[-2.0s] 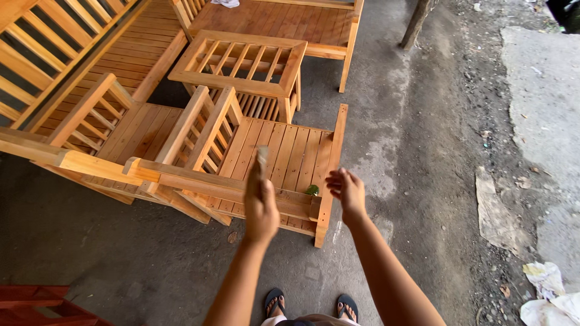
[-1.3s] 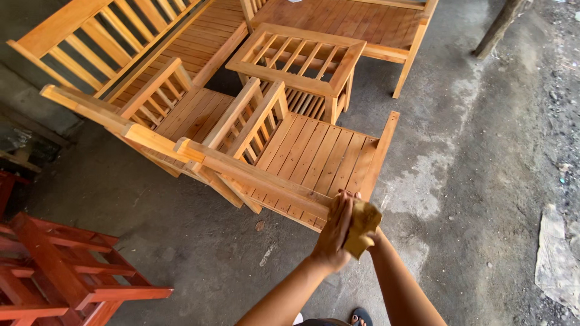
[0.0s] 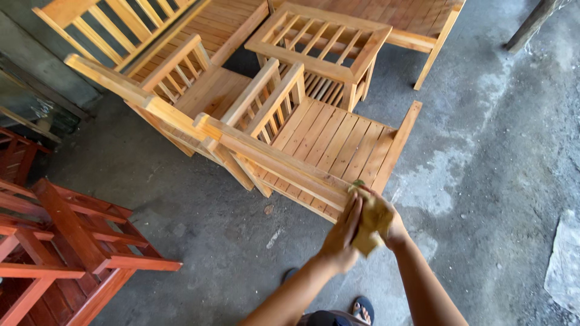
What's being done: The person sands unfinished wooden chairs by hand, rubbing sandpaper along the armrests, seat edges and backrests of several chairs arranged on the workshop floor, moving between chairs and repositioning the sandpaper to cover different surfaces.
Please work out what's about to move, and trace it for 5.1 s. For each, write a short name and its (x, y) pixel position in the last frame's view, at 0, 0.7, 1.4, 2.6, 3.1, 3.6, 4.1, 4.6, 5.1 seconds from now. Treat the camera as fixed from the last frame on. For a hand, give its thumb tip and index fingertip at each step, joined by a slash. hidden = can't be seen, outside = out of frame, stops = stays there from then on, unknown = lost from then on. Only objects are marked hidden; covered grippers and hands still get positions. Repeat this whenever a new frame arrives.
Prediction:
sheet of sandpaper, dark with tan backing: (372, 222) (379, 201) (383, 198) (386, 203) (374, 221) (378, 213) (380, 197) (380, 207) (380, 208)
left hand: (361, 228)/(356, 196) (370, 215)/(364, 185) (366, 218)/(366, 181) (370, 216)/(365, 185) (363, 230)/(360, 197) (368, 219)/(360, 191) (367, 212)/(365, 183) (370, 214)/(366, 185) (362, 218)/(363, 186)
right hand: (376, 201)/(362, 188) (360, 207)/(357, 195) (358, 205)/(360, 189) (354, 209)/(358, 184) (354, 205)/(360, 182) (357, 203)/(355, 188) (350, 215)/(351, 201) (346, 212)/(348, 192) (351, 212)/(346, 195)

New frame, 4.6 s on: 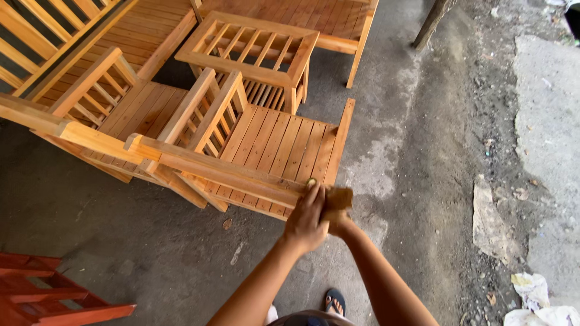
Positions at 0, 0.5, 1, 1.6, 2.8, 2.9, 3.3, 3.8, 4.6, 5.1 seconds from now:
sheet of sandpaper, dark with tan backing: (334, 201) (335, 203) (341, 190) (334, 207) (319, 224) (321, 207) (323, 194) (322, 166) (313, 189) (314, 183)
left hand: (327, 210)/(319, 182) (320, 215)/(316, 184) (326, 207)/(322, 178) (322, 213)/(316, 184) (330, 232)/(312, 198) (326, 221)/(315, 190) (324, 213)/(317, 189) (316, 168)/(310, 158) (285, 155)/(275, 134) (282, 155)/(275, 135)
right hand: (305, 212)/(303, 192) (309, 211)/(302, 196) (309, 214)/(304, 195) (309, 211)/(305, 188) (323, 176)/(327, 155) (322, 171)/(331, 151) (331, 169)/(340, 153) (337, 175)/(336, 170) (300, 207)/(310, 181) (306, 207)/(313, 182)

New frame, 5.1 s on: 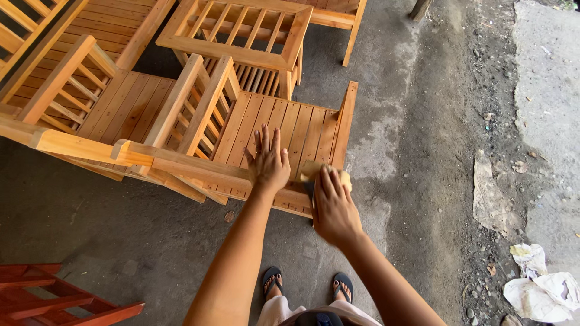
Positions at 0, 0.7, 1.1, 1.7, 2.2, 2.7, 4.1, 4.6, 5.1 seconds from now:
sheet of sandpaper, dark with tan backing: (322, 178) (322, 191) (324, 186) (322, 173) (320, 172) (360, 185) (315, 196) (305, 191) (316, 170)
left hand: (284, 149)/(275, 127) (287, 150)/(279, 130) (286, 150)/(280, 131) (285, 149)/(278, 131) (286, 149)/(279, 132) (294, 148)/(288, 133) (295, 152)/(292, 140) (276, 150)/(267, 133) (274, 149)/(263, 127)
right hand: (314, 204)/(320, 177) (316, 214)/(323, 184) (314, 213)/(321, 184) (313, 197)/(317, 174) (314, 204)/(315, 178) (365, 219)/(365, 195) (319, 217)/(330, 184) (314, 207)/(321, 177) (314, 202)/(326, 173)

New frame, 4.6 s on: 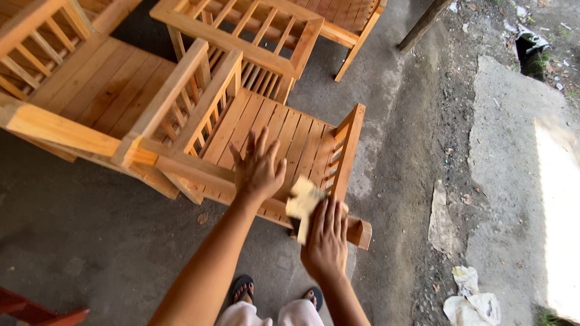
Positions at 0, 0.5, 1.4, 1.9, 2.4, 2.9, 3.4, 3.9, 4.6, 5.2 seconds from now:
sheet of sandpaper, dark with tan backing: (308, 206) (322, 186) (314, 192) (308, 211) (312, 214) (288, 207) (276, 203) (246, 190) (242, 191) (259, 189)
left hand: (283, 161)/(273, 140) (281, 159)/(271, 134) (278, 156)/(268, 138) (276, 157)/(265, 139) (275, 157)/(266, 142) (269, 159)/(268, 144) (269, 156)/(269, 142) (236, 144)/(245, 126) (199, 189)/(195, 167) (187, 192)/(169, 170)
right hand: (315, 224)/(326, 195) (315, 219)/(330, 192) (307, 223)/(331, 199) (312, 232)/(330, 201) (305, 236)/(327, 205) (301, 237)/(314, 202) (292, 233)/(300, 196) (253, 211)/(267, 178) (265, 208)/(266, 172) (278, 203)/(269, 173)

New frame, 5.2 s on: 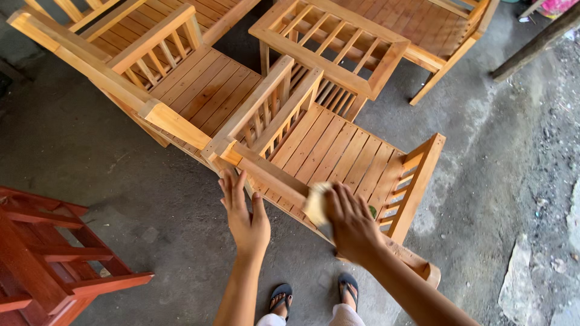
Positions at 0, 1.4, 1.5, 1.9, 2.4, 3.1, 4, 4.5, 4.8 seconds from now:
sheet of sandpaper, dark with tan backing: (318, 203) (292, 205) (304, 207) (338, 201) (269, 192) (249, 181) (352, 248) (335, 236) (311, 222)
left hand: (255, 193)/(244, 170) (320, 258)/(302, 247) (328, 258)/(309, 247) (314, 229)/(293, 222) (286, 237)/(278, 223) (292, 245)/(281, 233) (325, 258)/(301, 256) (309, 262)/(294, 256) (310, 252)/(294, 247)
right hand: (334, 221)/(330, 189) (312, 214)/(296, 184) (324, 222)/(308, 194) (342, 212)/(332, 208) (269, 207)/(252, 188) (256, 192)/(239, 180) (355, 249)/(328, 235) (347, 242)/(326, 234) (317, 234)/(301, 207)

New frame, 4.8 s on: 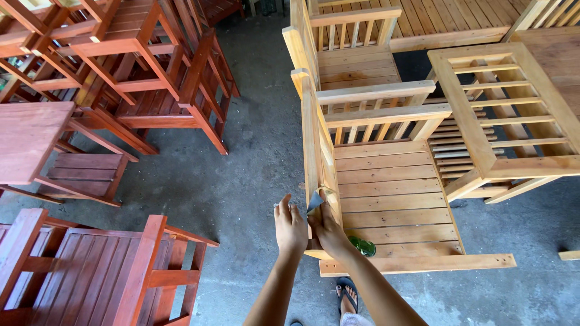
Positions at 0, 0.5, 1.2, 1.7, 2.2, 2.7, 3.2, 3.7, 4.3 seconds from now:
sheet of sandpaper, dark with tan backing: (317, 199) (321, 194) (320, 199) (322, 194) (318, 185) (318, 191) (325, 204) (320, 198) (317, 193)
left hand: (291, 205)/(288, 195) (319, 201)/(307, 191) (303, 199)/(295, 190) (307, 200)/(295, 189) (306, 200)/(291, 188) (303, 199)/(291, 188) stops
right hand: (312, 209)/(323, 186) (314, 199)/(325, 179) (311, 194)/(325, 175) (315, 199)/(324, 187) (319, 207)/(330, 193) (313, 210)/(327, 190) (316, 210)/(323, 196) (314, 206)/(325, 195) (314, 206)/(327, 195)

